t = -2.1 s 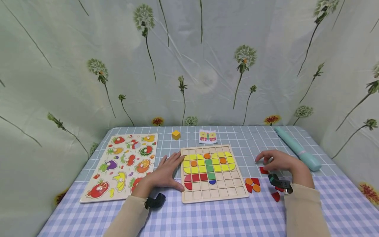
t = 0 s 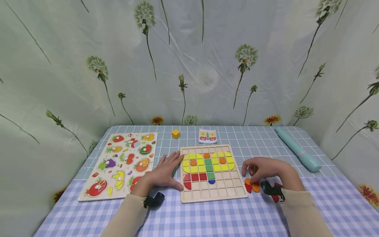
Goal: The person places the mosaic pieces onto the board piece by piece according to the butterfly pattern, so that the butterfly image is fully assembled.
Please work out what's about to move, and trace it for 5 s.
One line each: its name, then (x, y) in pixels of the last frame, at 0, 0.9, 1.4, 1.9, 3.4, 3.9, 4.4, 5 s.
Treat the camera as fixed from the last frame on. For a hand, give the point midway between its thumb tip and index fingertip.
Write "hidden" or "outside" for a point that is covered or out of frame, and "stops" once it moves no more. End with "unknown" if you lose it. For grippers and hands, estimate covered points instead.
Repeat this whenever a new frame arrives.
orange round mosaic piece: (248, 181) (249, 182) (248, 180) (249, 178) (211, 170) (202, 176) (198, 183) (196, 186)
right hand: (246, 181) (246, 181) (247, 182) (246, 181) (209, 173) (199, 178) (195, 185) (194, 187)

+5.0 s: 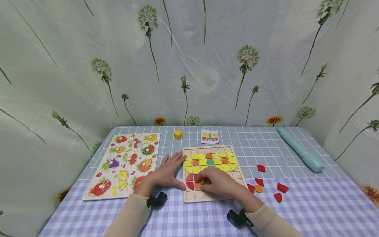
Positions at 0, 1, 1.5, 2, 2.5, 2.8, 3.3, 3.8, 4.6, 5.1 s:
red quarter-circle mosaic piece: (251, 188) (251, 188) (251, 188) (251, 188) (251, 188) (250, 188) (249, 180) (247, 175) (242, 172) (231, 170)
right hand: (196, 187) (213, 180) (227, 175) (238, 172) (246, 183) (248, 188) (248, 184) (245, 178) (238, 171) (227, 172)

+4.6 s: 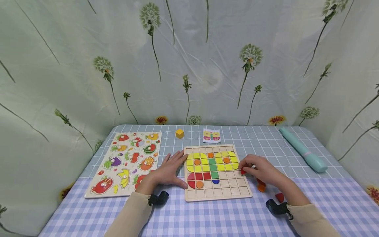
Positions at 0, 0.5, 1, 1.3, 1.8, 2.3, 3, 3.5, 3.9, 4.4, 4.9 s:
red quarter-circle mosaic piece: (243, 172) (233, 169) (220, 174) (213, 180) (209, 182) stops
right hand: (240, 170) (229, 171) (215, 177) (210, 182) (206, 184) (205, 186) (205, 185) (221, 171) (235, 164) (250, 163) (258, 168)

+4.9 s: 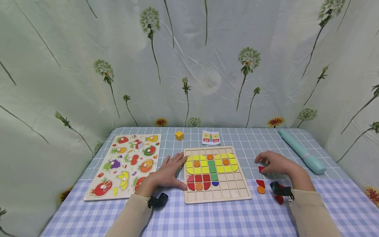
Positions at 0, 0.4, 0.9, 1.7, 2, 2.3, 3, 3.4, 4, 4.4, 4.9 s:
red square mosaic piece: (262, 169) (261, 167) (254, 163) (241, 163) (237, 165) (232, 167) (223, 175) stops
right hand: (257, 170) (258, 171) (252, 166) (238, 164) (234, 163) (228, 166) (219, 175) (220, 176) (224, 173) (235, 172) (260, 176)

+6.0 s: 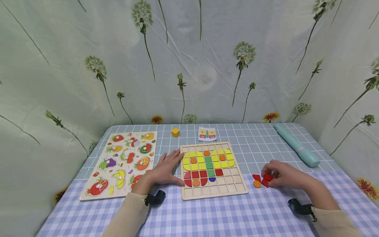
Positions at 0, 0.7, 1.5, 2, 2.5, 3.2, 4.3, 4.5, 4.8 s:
red square mosaic piece: (268, 177) (253, 167) (242, 160) (236, 163) (229, 169) (226, 171) stops
red quarter-circle mosaic piece: (265, 183) (257, 179) stops
right hand: (265, 183) (250, 172) (238, 164) (232, 165) (226, 169) (224, 171) (245, 176) (246, 178) (245, 171)

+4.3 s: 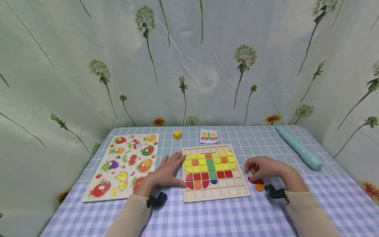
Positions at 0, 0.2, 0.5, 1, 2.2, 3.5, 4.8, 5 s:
red quarter-circle mosaic piece: (252, 180) (252, 180) (252, 180) (252, 180) (252, 180) (252, 180) (246, 173) (242, 171)
red quarter-circle mosaic piece: (253, 171) (252, 171) (248, 167) (247, 167) (236, 173) stops
right hand: (247, 178) (248, 180) (247, 173) (245, 168) (233, 172) (245, 178) (241, 174) (237, 171)

